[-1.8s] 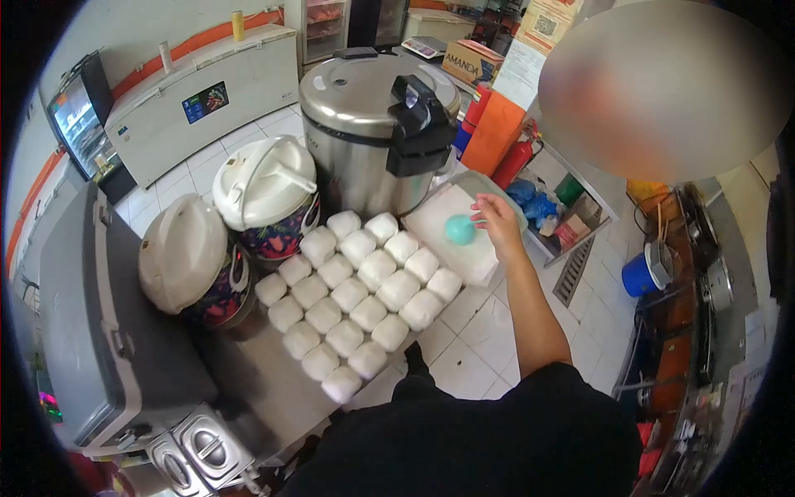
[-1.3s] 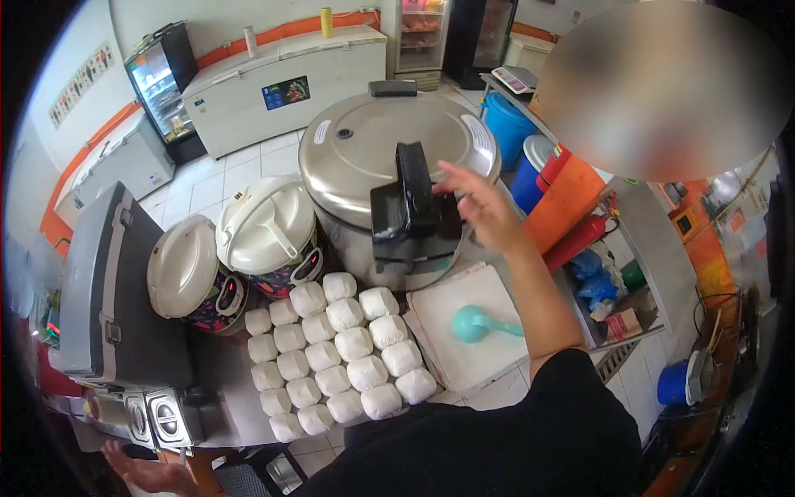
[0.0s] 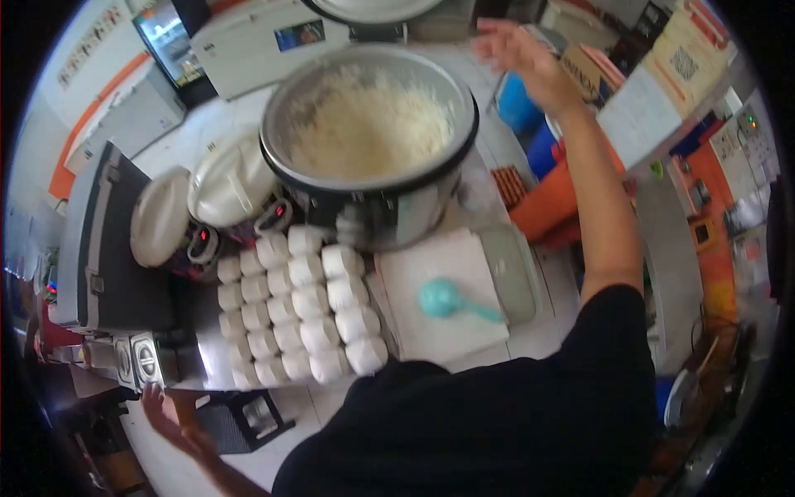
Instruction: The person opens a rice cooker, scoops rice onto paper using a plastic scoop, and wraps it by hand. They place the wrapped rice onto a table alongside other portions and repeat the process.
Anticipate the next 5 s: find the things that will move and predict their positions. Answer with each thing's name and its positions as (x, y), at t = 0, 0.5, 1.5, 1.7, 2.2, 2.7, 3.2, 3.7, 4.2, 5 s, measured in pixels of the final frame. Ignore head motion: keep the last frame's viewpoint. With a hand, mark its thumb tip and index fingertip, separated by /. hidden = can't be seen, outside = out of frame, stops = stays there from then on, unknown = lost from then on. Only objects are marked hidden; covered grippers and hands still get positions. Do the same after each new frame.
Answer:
teal plastic scoop: (443, 298) (448, 292) (507, 261) stops
rice portion with white wrapping paper: hidden (428, 303) (441, 299) (442, 299) (441, 304) (443, 317) (442, 322) (447, 323) (445, 320) (443, 317)
left hand: (185, 432)/(149, 388) (436, 385)/(433, 361) (434, 360)/(426, 341) (425, 339)/(419, 332) (411, 313)/(404, 312) (455, 347)/(455, 334) (442, 335)/(450, 313) (427, 344)/(429, 344) (436, 341)/(432, 338) (430, 326)/(424, 314)
right hand: (494, 52)/(478, 36) (473, 308)/(477, 294) (474, 327)/(474, 322) (477, 321)/(476, 314) (464, 288)/(472, 296) (454, 284)/(447, 267) (473, 324)/(468, 322) (477, 323)/(472, 322) (470, 323)/(465, 319) (462, 309)/(460, 307)

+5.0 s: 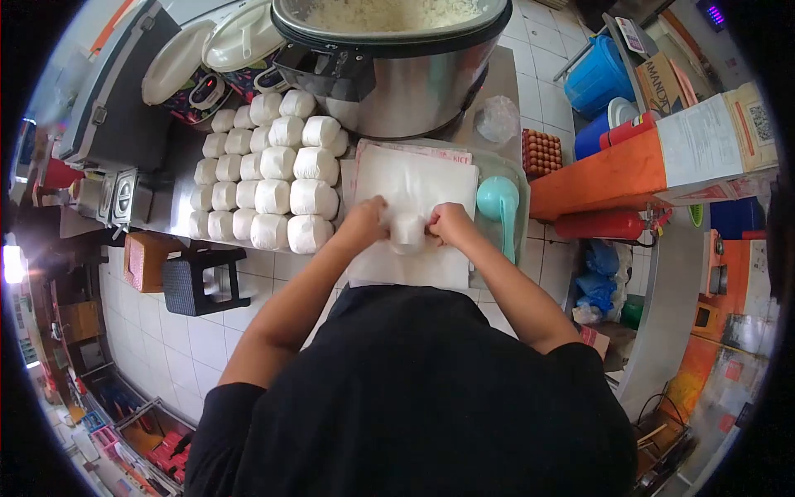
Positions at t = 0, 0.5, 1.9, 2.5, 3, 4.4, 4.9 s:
teal plastic scoop: (499, 203) (499, 203) (499, 203) (563, 107) outside outside (358, 40)
rice portion with white wrapping paper: (406, 231) (390, 227) (256, 134) stops
left hand: (387, 233)/(387, 218) (383, 245)/(387, 233) (254, 151)/(249, 123) (245, 133)/(231, 110) (314, 66)/(263, 17) (314, 60)/(273, 24) (315, 60)/(271, 22)
right hand: (430, 231)/(429, 228) (380, 230)/(394, 223) (308, 123)/(318, 100) (546, 127)/(566, 117) outside (414, 0)/(418, 7) (396, 37)/(406, 46)

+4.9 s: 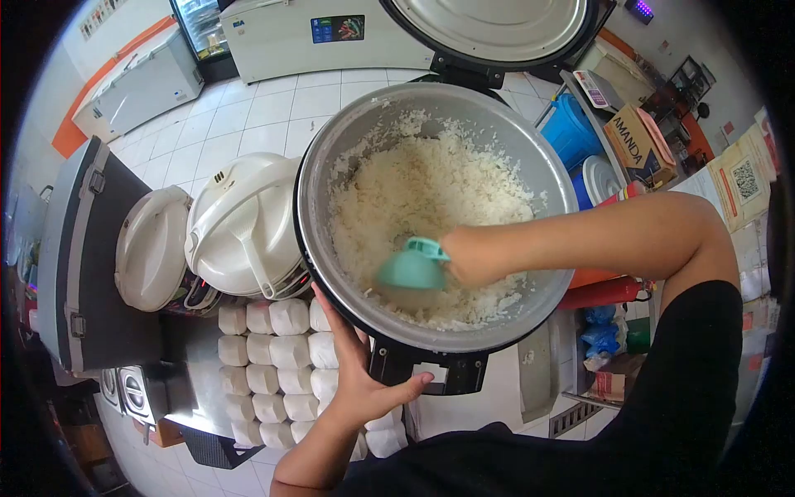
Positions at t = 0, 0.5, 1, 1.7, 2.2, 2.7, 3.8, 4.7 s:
teal plastic scoop: (415, 268) (427, 301) (418, 259) (417, 253) (411, 291) (497, 294) (519, 370) (548, 356)
rice portion with white wrapping paper: hidden hidden hidden hidden hidden (490, 312) (482, 402) (482, 402)
left hand: (429, 376)/(317, 288) (431, 375)/(313, 292) (433, 375)/(314, 296) (430, 372)/(315, 290) (428, 374)/(311, 295) (436, 379)/(319, 295) (459, 438)/(439, 417) (452, 453)/(452, 442)
right hand: (463, 265)/(472, 271) (477, 307)/(489, 304) (450, 244)/(457, 244) (460, 256)/(477, 261) (460, 299)/(472, 300) (542, 315)/(547, 313) (526, 387)/(535, 367) (561, 425)/(551, 430)

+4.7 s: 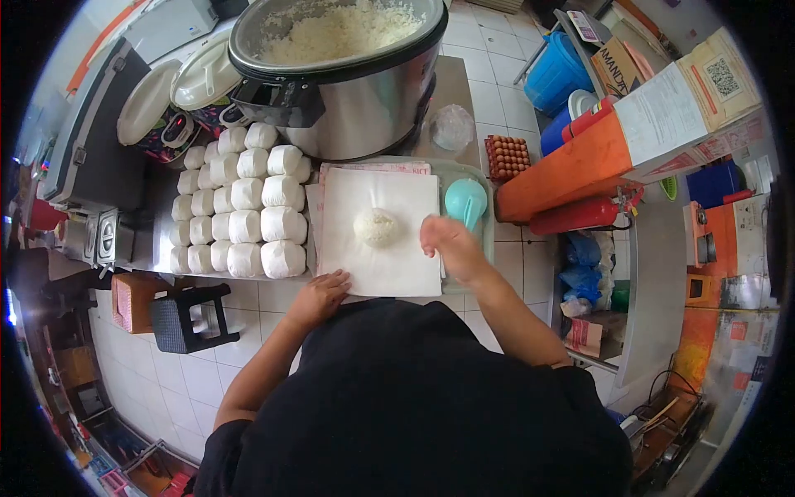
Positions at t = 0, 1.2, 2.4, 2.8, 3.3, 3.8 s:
rice portion with white wrapping paper: (376, 227) (376, 227) (375, 255) (375, 249) (379, 253) (384, 253)
left hand: (346, 297)/(348, 283) (349, 222)/(341, 226) (356, 271)/(356, 266) (355, 251)/(348, 230) (359, 258)/(357, 251) (381, 267)/(384, 253)
right hand: (437, 230)/(434, 250) (405, 219)/(412, 221) (401, 269)/(397, 261) (401, 239)/(399, 224) (402, 249)/(404, 247) (385, 242)/(394, 245)

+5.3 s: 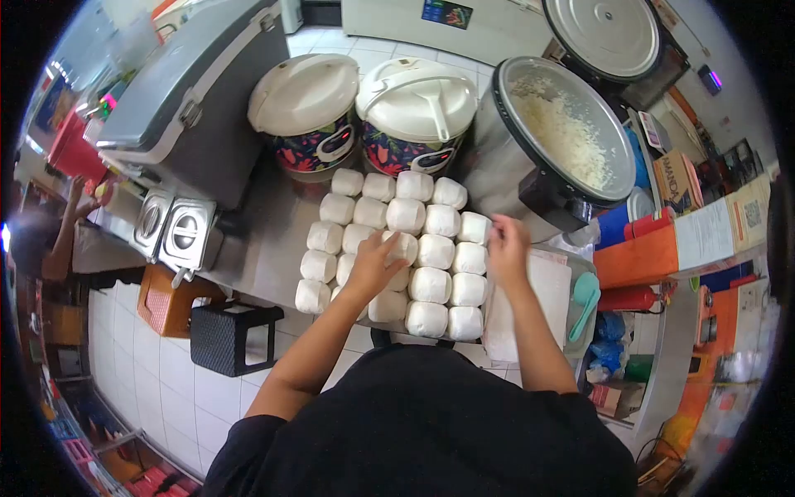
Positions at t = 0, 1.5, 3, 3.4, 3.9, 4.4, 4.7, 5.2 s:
teal plastic scoop: (585, 294) (530, 177) (537, 177) (548, 168) (556, 139) (543, 150) (595, 178) (533, 300)
rice portion with white wrapping paper: hidden hidden hidden hidden (561, 134) (554, 147) (606, 177) (585, 233)
left hand: (404, 261)/(397, 233) (559, 196)/(501, 135) (560, 195)/(502, 134) (563, 194)/(503, 132) (563, 193)/(504, 134) (566, 193)/(506, 132) (556, 188)/(501, 138) (533, 334)/(521, 291)
right hand: (490, 233)/(496, 221) (555, 186)/(566, 192) (565, 178)/(574, 186) (576, 172)/(587, 181) (589, 156)/(592, 162) (575, 164)/(583, 173) (627, 198)/(621, 212) (556, 309)/(556, 308)

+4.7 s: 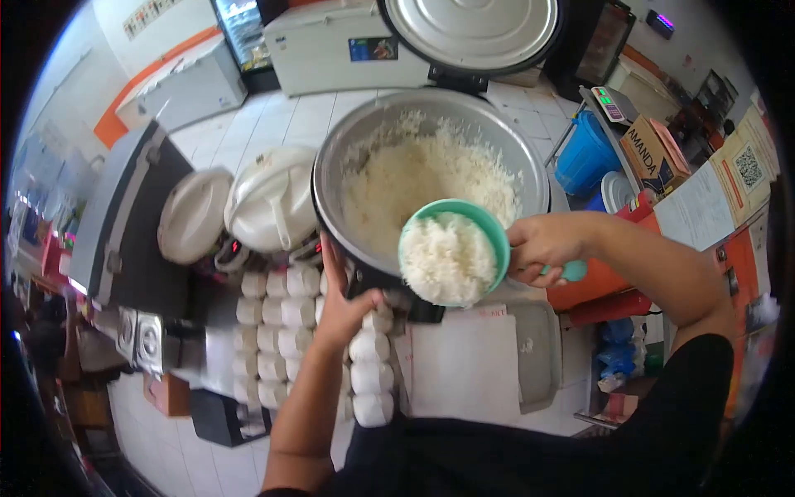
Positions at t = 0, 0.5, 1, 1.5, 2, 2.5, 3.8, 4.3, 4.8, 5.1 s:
teal plastic scoop: (456, 248) (460, 370) (467, 373) (535, 341) stops
rice portion with white wrapping paper: (446, 258) (459, 321) (466, 357) (470, 380) (469, 377) (467, 367) (468, 398) (464, 389) (468, 392) (481, 401)
left hand: (378, 291)/(321, 237) (460, 408)/(430, 371) (453, 409)/(428, 369) (441, 441)/(436, 411) (445, 434)/(439, 411) (435, 365)/(427, 367) (449, 412)/(450, 411) (445, 394)/(440, 386) (453, 390)/(458, 376) (471, 410)/(474, 402)
right hand: (497, 274)/(500, 291) (484, 380)/(490, 374) (487, 388)/(496, 377) (516, 388)/(528, 373) (487, 407)/(490, 400) (495, 359)/(498, 364) (488, 405)/(484, 401) (487, 379)/(485, 364) (483, 386)/(485, 381) (483, 395)/(486, 391)

